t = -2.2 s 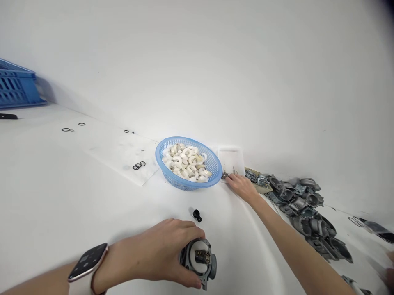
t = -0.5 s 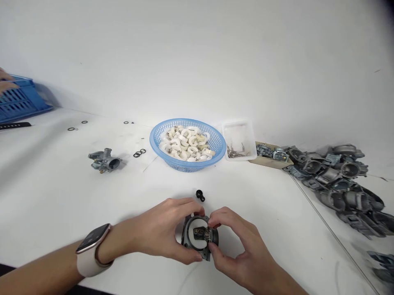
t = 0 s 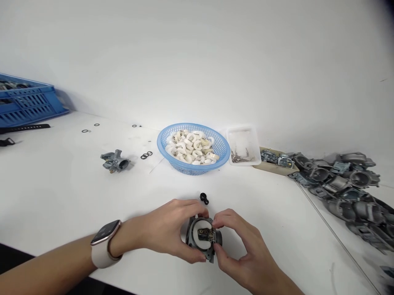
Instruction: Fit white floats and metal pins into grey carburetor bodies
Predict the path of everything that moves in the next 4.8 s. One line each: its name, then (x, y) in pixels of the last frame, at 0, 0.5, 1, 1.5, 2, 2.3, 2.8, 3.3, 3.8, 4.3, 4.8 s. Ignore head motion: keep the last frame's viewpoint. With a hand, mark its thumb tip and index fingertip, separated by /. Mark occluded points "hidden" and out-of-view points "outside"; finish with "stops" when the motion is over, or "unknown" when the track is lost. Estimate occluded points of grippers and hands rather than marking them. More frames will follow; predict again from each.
grey carburetor body with white float: (202, 236) (202, 236) (203, 240) outside outside outside outside outside outside outside hidden
left hand: (202, 264)/(207, 224) (201, 265)/(206, 225) (203, 273)/(207, 241) outside outside outside outside outside outside outside unknown
right hand: (221, 242)/(214, 231) (221, 243)/(216, 232) (213, 274)/(204, 233) outside outside outside outside outside outside outside unknown

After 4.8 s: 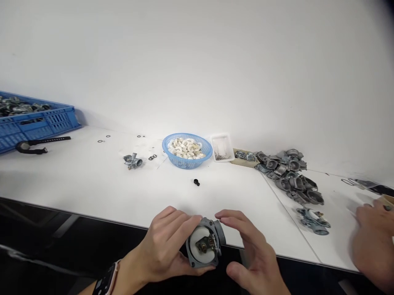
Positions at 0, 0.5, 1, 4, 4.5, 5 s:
grey carburetor body with white float: (204, 243) (205, 208) (203, 204) hidden hidden hidden
grey carburetor body: (132, 161) (132, 161) (132, 161) (132, 161) (135, 160) (181, 172)
small metal pin: (215, 243) (213, 197) hidden hidden hidden hidden
left hand: (213, 267)/(208, 219) (210, 211)/(211, 183) (206, 210)/(203, 189) (145, 157)/(138, 149) (141, 160)/(135, 154) (182, 167)/(180, 162)
right hand: (226, 262)/(221, 219) (217, 203)/(211, 190) (212, 214)/(205, 184) unknown

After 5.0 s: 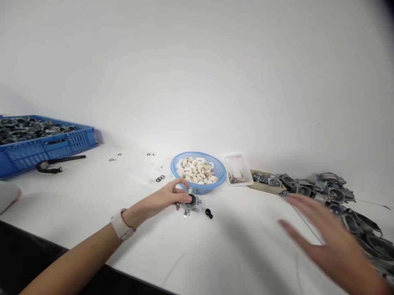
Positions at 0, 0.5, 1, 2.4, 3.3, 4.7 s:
grey carburetor body: (190, 204) (214, 215) (219, 218) (219, 234) (216, 232) (213, 229)
off-white plastic float: hidden hidden hidden hidden (235, 230) (213, 228)
left hand: (192, 197)/(189, 189) (215, 198)/(219, 213) (209, 192)/(216, 210) (221, 257)/(224, 218) (223, 251)/(218, 214) (217, 243)/(219, 210)
right hand: (272, 221)/(269, 201) (232, 225)/(218, 220) (228, 228)/(222, 211) (214, 174)/(214, 173) (233, 235)/(234, 226) (232, 180)/(233, 177)

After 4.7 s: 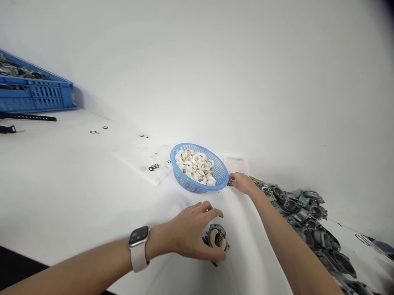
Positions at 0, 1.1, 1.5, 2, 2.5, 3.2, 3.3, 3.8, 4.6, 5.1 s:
grey carburetor body: (216, 241) (217, 242) (217, 242) (219, 242) (218, 242) (218, 242) (218, 242) (218, 241) (217, 240) (227, 243)
off-white plastic float: (215, 239) (215, 236) (215, 236) (217, 237) (216, 238) (216, 237) (216, 237) (216, 236) (217, 236) (228, 240)
small metal pin: hidden hidden (234, 191) (226, 231) (225, 232) (226, 231) (225, 233) (225, 237) hidden hidden
left hand: (221, 258)/(224, 218) (218, 248)/(215, 232) (217, 248)/(215, 233) (217, 249)/(219, 236) (218, 248)/(219, 237) (218, 247)/(218, 236) (218, 248)/(219, 237) (218, 249)/(218, 238) (220, 246)/(221, 231) (217, 221)/(220, 217)
right hand: (229, 182)/(229, 178) (231, 182)/(232, 178) (235, 192)/(231, 191) (230, 228)/(228, 228) (226, 229)/(227, 230) (228, 228)/(226, 230) (227, 236)/(224, 230) (226, 246)/(225, 236) (227, 253)/(225, 233) (231, 259)/(230, 223)

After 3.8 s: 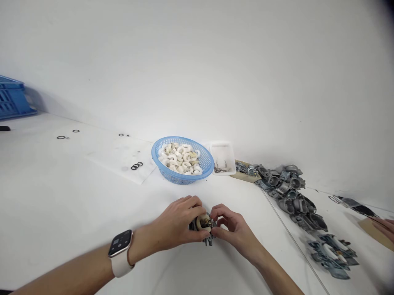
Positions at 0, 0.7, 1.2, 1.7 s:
grey carburetor body: (204, 225) (204, 224) (212, 226) hidden
off-white plastic float: (203, 221) (203, 221) (213, 223) hidden
left hand: (206, 233)/(204, 223) (206, 230)/(206, 216) (201, 208)/(205, 203) (205, 216)/(208, 208)
right hand: (212, 228)/(211, 220) (214, 234)/(211, 217) (218, 239)/(214, 207) unknown

